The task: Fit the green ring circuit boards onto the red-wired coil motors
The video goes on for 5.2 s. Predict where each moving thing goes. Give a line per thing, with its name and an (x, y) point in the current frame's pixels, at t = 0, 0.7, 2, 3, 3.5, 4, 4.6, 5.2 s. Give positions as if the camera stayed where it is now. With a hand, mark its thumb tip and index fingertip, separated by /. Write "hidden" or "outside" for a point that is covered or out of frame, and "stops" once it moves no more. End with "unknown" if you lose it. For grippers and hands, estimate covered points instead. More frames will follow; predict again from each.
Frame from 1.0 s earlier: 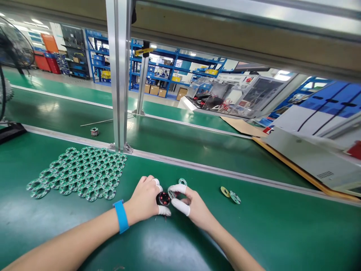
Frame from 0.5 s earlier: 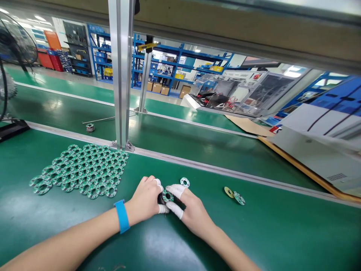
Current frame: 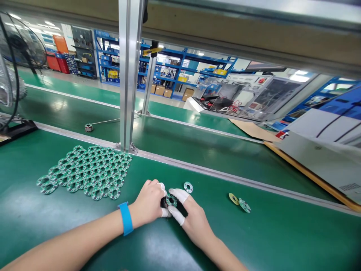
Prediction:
red-wired coil motor: (166, 202) (170, 199) (94, 131) stops
green ring circuit board: (171, 200) (171, 197) (94, 128) stops
green ring circuit board: (188, 187) (188, 187) (188, 187) (188, 187) (188, 187) (188, 185) (171, 191) (179, 188)
left hand: (170, 214)/(163, 202) (167, 207)/(169, 212) (155, 173)/(160, 162) (161, 205)/(168, 197) (163, 206)/(168, 195) (163, 209)/(171, 199) (167, 183)/(168, 190) (172, 205)/(165, 196)

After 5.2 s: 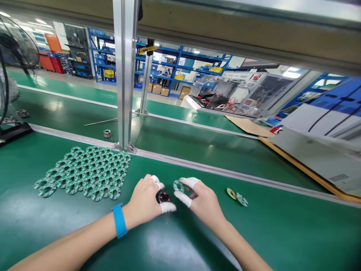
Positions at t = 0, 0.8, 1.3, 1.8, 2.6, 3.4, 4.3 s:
green ring circuit board: (179, 186) (166, 198) stops
left hand: (172, 203)/(165, 195) (167, 209)/(157, 200) (169, 209)/(157, 199) (170, 206)/(158, 201) (172, 209)/(159, 203) (171, 212)/(160, 201) (163, 207)/(164, 199)
right hand: (177, 192)/(176, 184) (165, 203)/(165, 192) (167, 201)/(165, 192) (167, 203)/(162, 195) (168, 203)/(165, 202) (171, 207)/(164, 192) (168, 204)/(165, 197)

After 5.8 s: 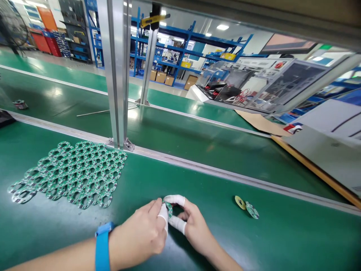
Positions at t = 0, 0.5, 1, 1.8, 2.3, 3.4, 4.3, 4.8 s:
red-wired coil motor: (168, 211) (160, 211) (160, 210) (160, 213) (168, 211) (153, 217) (171, 169) hidden
green ring circuit board: (169, 209) (163, 210) (164, 207) (161, 211) (169, 209) (156, 216) (171, 163) hidden
left hand: (162, 228)/(160, 225) (166, 231)/(160, 203) (167, 220)/(156, 211) (160, 214)/(161, 211) (165, 228)/(164, 222) (168, 225)/(161, 211) (171, 147)/(168, 142) unknown
right hand: (168, 217)/(164, 204) (167, 216)/(163, 200) (167, 213)/(164, 203) (163, 214)/(164, 203) (168, 218)/(166, 204) (165, 209)/(168, 203) unknown

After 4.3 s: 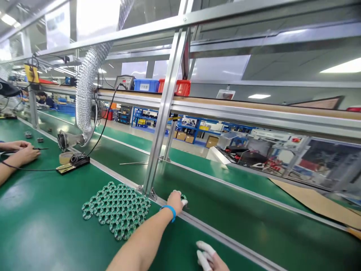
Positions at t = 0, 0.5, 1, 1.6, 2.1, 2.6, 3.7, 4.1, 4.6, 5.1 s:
red-wired coil motor: (184, 200) (202, 215) stops
green ring circuit board: (184, 197) (202, 211) stops
strip of green ring boards: hidden hidden hidden hidden (176, 245) (182, 244) (196, 251) (195, 252) (195, 253) (195, 255)

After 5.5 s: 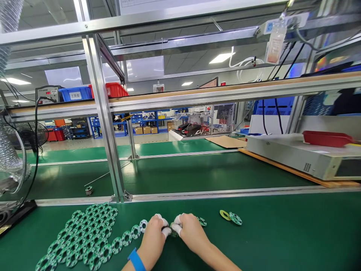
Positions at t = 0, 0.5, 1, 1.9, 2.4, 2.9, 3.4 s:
strip of green ring boards: (122, 242) (119, 240) (145, 235) (167, 224) (170, 227) (161, 226) (166, 223)
left hand: (165, 227)/(168, 231) (145, 230)/(148, 214) (153, 210)/(154, 205) (159, 222)/(160, 226) (160, 226)/(164, 231) (161, 222)/(164, 225) (165, 221)/(166, 227)
right hand: (177, 225)/(175, 234) (172, 232)/(167, 220) (187, 215)/(180, 212) (177, 223)/(174, 229) (175, 221)/(175, 229) (178, 225)/(178, 229) (173, 211)/(172, 215)

